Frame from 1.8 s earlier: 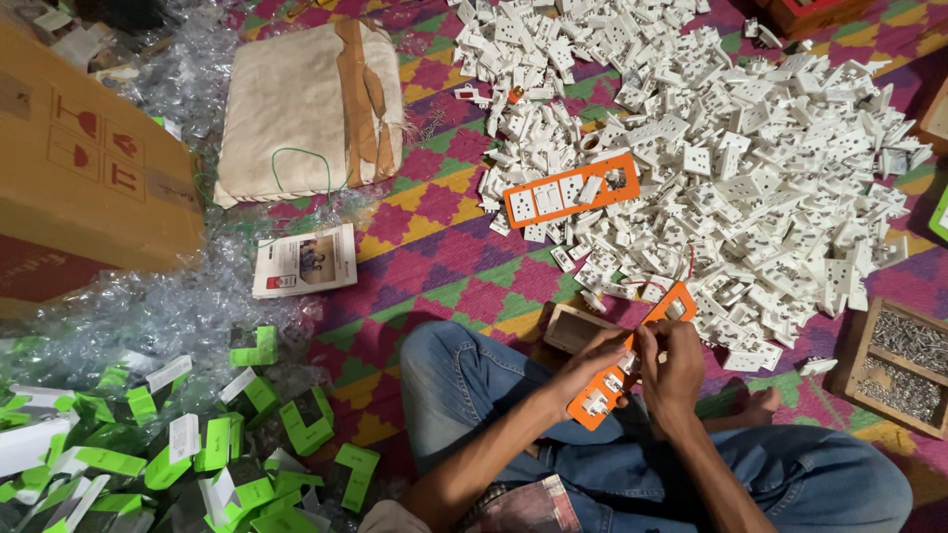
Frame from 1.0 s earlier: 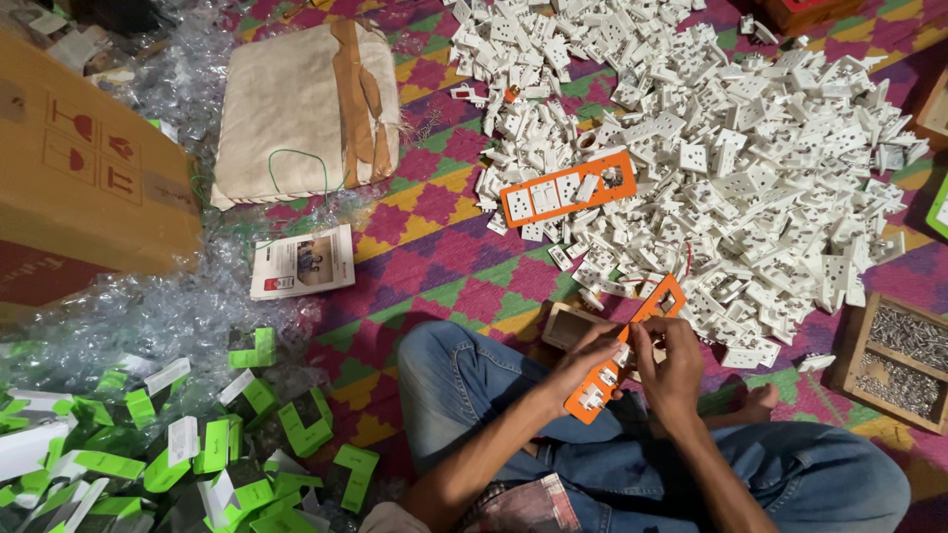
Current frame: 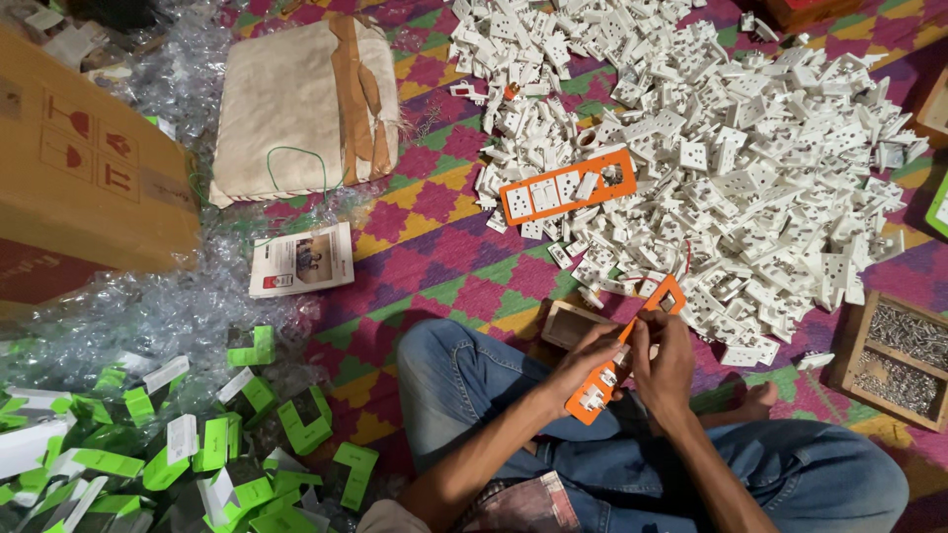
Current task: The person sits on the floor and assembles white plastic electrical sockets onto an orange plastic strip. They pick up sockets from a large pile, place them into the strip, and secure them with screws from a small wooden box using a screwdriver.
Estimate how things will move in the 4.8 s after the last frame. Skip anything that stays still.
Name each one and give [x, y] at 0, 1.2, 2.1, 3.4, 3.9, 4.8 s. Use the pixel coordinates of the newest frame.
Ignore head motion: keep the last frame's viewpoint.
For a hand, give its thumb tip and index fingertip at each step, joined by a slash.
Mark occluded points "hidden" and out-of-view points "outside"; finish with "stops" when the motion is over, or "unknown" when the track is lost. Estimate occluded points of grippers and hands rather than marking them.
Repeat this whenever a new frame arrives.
right hand: [639, 324]/[644, 318] [640, 325]/[648, 317] [643, 327]/[651, 319] [651, 330]/[661, 322] [637, 336]/[648, 327] [634, 345]/[645, 327]

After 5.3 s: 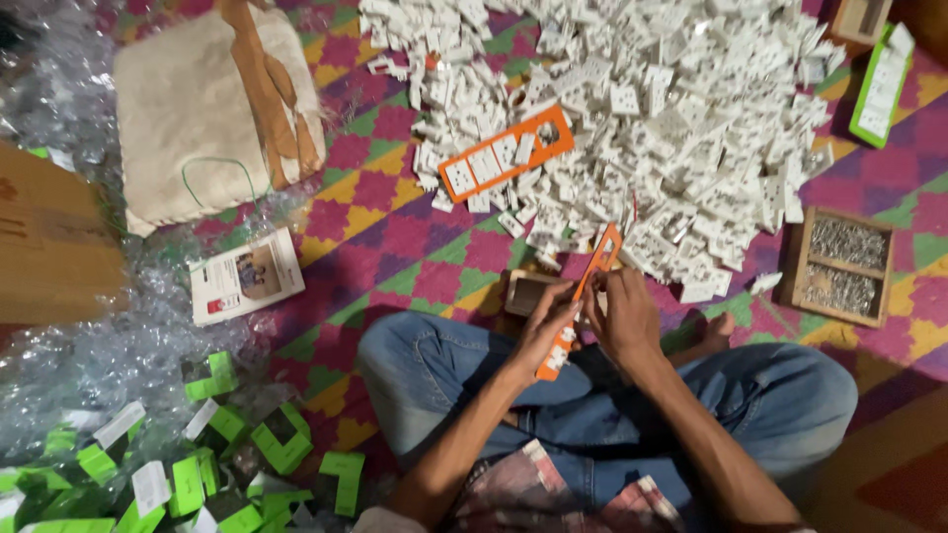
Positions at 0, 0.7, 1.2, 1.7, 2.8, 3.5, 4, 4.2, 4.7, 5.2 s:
orange plastic strip with white sockets: [579, 302] [576, 308] [577, 307] [579, 311] [581, 302] [574, 278] [569, 288] [552, 300] [527, 275] [519, 272]
left hand: [573, 306]/[576, 287] [571, 320]/[571, 298] [572, 323]/[572, 300] [573, 328]/[574, 304] [580, 336]/[577, 289] [555, 308]/[483, 260] [552, 315]/[518, 263] [548, 326]/[529, 276] [540, 308]/[503, 267] [541, 303]/[494, 271]
right hand: [588, 289]/[598, 279] [585, 300]/[594, 289] [585, 304]/[594, 294] [585, 306]/[599, 297] [622, 287]/[615, 284] [630, 283]/[621, 285] [614, 297]/[607, 295] [595, 308]/[589, 309] [656, 274]/[662, 260] [581, 291]/[569, 266]

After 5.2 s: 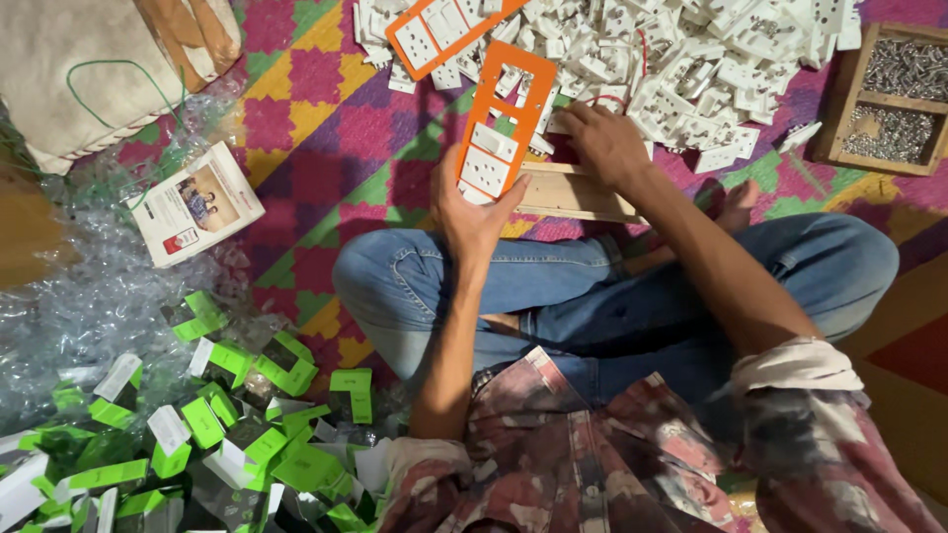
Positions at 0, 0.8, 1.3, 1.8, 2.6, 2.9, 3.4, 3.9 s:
orange plastic strip with white sockets: [495, 141] [502, 145] [538, 172] [547, 176] [553, 174] [552, 174] [561, 170] [573, 162]
small white module with wires: hidden [627, 104] [601, 169] [579, 161] [576, 159] [574, 158] [581, 154] [578, 148]
left hand: [525, 177]/[463, 144] [522, 184]/[469, 145] [543, 197]/[510, 150] [548, 203]/[521, 156] [553, 212]/[539, 155] [555, 208]/[570, 165] [574, 204]/[579, 159] [576, 202]/[565, 148]
right hand: [576, 147]/[561, 116] [639, 120]/[617, 100] [607, 177]/[602, 162] [607, 170]/[600, 180] [591, 173]/[594, 170] [590, 175]/[593, 173] [615, 162]/[612, 157] outside

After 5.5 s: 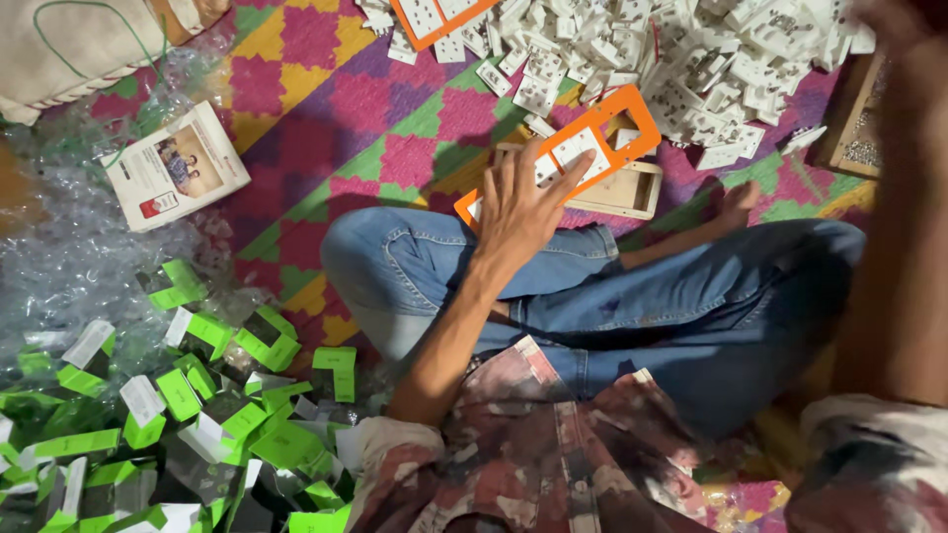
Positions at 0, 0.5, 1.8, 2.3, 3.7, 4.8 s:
orange plastic strip with white sockets: [560, 163] [547, 170] [543, 169] [540, 172] [554, 174] [559, 155]
small white module with wires: [591, 148] [582, 148] [570, 152] [567, 154] [595, 159] [573, 140]
left hand: [555, 197]/[588, 153] [549, 196]/[580, 159] [549, 193]/[564, 169] [548, 197]/[566, 168] [552, 209]/[561, 159] [559, 201]/[543, 127]

